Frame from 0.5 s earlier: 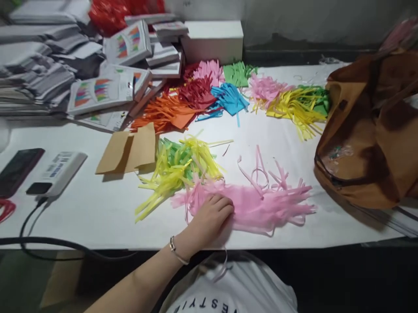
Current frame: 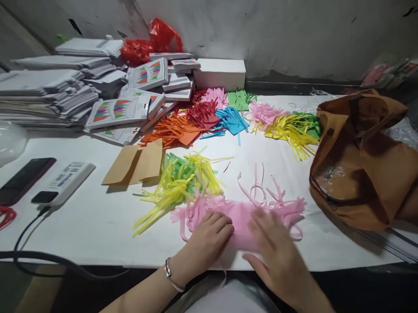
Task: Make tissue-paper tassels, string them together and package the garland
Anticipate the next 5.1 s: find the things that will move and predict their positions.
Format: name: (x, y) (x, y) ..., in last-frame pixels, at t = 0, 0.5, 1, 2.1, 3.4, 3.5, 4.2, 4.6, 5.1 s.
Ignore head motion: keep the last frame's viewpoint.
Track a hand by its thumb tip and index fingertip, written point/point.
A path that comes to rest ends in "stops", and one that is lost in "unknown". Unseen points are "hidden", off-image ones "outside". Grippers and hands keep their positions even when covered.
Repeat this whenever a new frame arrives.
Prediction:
pink fringed tissue-paper tassel: (242, 222) (246, 221) (242, 215) (237, 211) (236, 206) (236, 206) (234, 207) (235, 206) (232, 209)
left hand: (231, 232)/(235, 234) (231, 238)/(238, 240) (224, 228)/(235, 229) (221, 207)/(221, 215) (220, 203)/(220, 208) (222, 202)/(220, 208) (225, 211)/(225, 217) (223, 206)/(221, 211) (227, 209)/(229, 213)
right hand: (253, 242)/(244, 230) (268, 215)/(273, 202) (256, 231)/(244, 226) (250, 205)/(249, 208) (249, 201)/(250, 207) (249, 199)/(250, 203) (246, 212)/(242, 219) (250, 203)/(248, 208) (235, 208)/(235, 213)

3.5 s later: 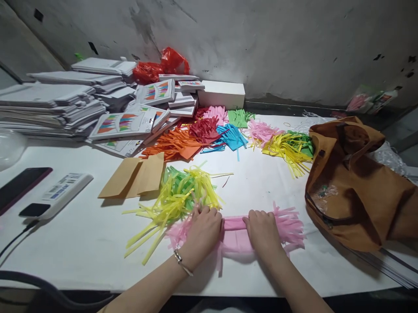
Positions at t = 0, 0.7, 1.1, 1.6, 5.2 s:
pink fringed tissue-paper tassel: (234, 223) (232, 224) (233, 224) (230, 227) (304, 252)
left hand: (221, 219)/(218, 226) (223, 229)/(223, 236) (221, 223)/(219, 228) (226, 227)/(227, 231) (333, 204)/(331, 210)
right hand: (248, 216)/(249, 221) (244, 231)/(241, 238) (249, 221)/(246, 226) (233, 226)/(233, 232) (331, 258)/(313, 260)

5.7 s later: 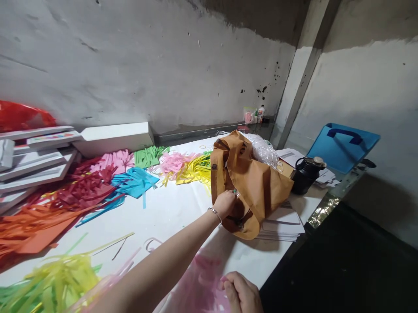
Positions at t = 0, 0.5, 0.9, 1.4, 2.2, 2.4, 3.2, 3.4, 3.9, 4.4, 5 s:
pink fringed tissue-paper tassel: (207, 290) (210, 289) (211, 293) outside outside outside outside outside outside outside outside

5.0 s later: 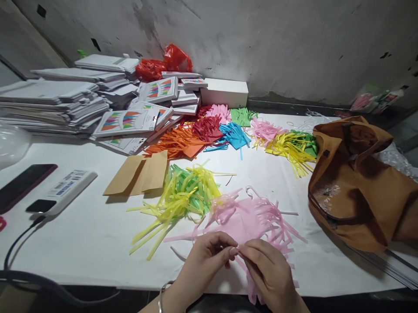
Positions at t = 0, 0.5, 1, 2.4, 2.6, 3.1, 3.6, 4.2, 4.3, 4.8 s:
pink fringed tissue-paper tassel: (251, 281) (250, 280) (250, 281) (156, 183) (156, 186) stops
pink fringed tissue-paper tassel: (244, 220) (244, 220) (244, 220) (244, 220) (245, 217) (244, 222) (242, 227) (241, 233) (238, 234) (240, 229)
left hand: (240, 249)/(238, 251) (240, 250)/(237, 252) (238, 250)/(237, 250) (136, 185)/(108, 169) (231, 251)/(239, 221) (202, 225)/(211, 210) (225, 250)/(233, 236) (232, 255)/(237, 238) (224, 247)/(223, 225) (227, 242)/(235, 243)
right hand: (246, 256)/(238, 251) (244, 255)/(238, 252) (244, 253)/(240, 260) (247, 249)/(238, 232) (248, 242)/(238, 231) (252, 240)/(244, 234) (255, 248)/(246, 244) (252, 254)/(243, 247) (253, 255)/(244, 247) (254, 243)/(248, 242)

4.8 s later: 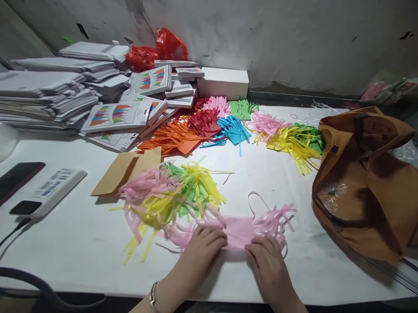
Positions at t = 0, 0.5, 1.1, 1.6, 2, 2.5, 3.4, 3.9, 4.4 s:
pink fringed tissue-paper tassel: (236, 233) (231, 227) (226, 227) (231, 232) (229, 229) (229, 234) (226, 234) (224, 236) (230, 237)
left hand: (222, 246)/(231, 247) (216, 219)/(215, 228) (206, 211)/(204, 199) (214, 236)/(220, 241) (215, 224)/(213, 233) (221, 234)/(223, 236) (217, 236)/(219, 240) (218, 236)/(220, 241) (217, 231)/(217, 237)
right hand: (252, 249)/(245, 248) (247, 215)/(245, 224) (241, 236)/(233, 233) (245, 236)/(241, 240) (243, 219)/(244, 229) (233, 234)/(230, 238) (236, 236)/(233, 243) (231, 237)/(229, 246) (242, 233)/(241, 241)

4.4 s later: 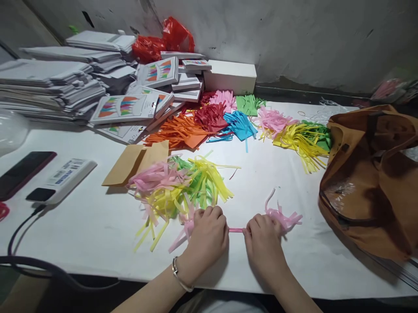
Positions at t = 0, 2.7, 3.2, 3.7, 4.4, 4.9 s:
pink fringed tissue-paper tassel: (236, 230) (300, 241) (303, 247) (299, 268) (248, 264) (247, 257)
left hand: (224, 224)/(224, 229) (353, 194)/(349, 186) (359, 187)/(353, 188) (328, 248)/(313, 243) (242, 248)/(242, 258) (245, 247)/(240, 257)
right hand: (248, 227)/(247, 235) (321, 241)/(299, 235) (324, 240)/(304, 242) (322, 250)/(307, 252) (250, 262)/(243, 271) (250, 261)/(246, 275)

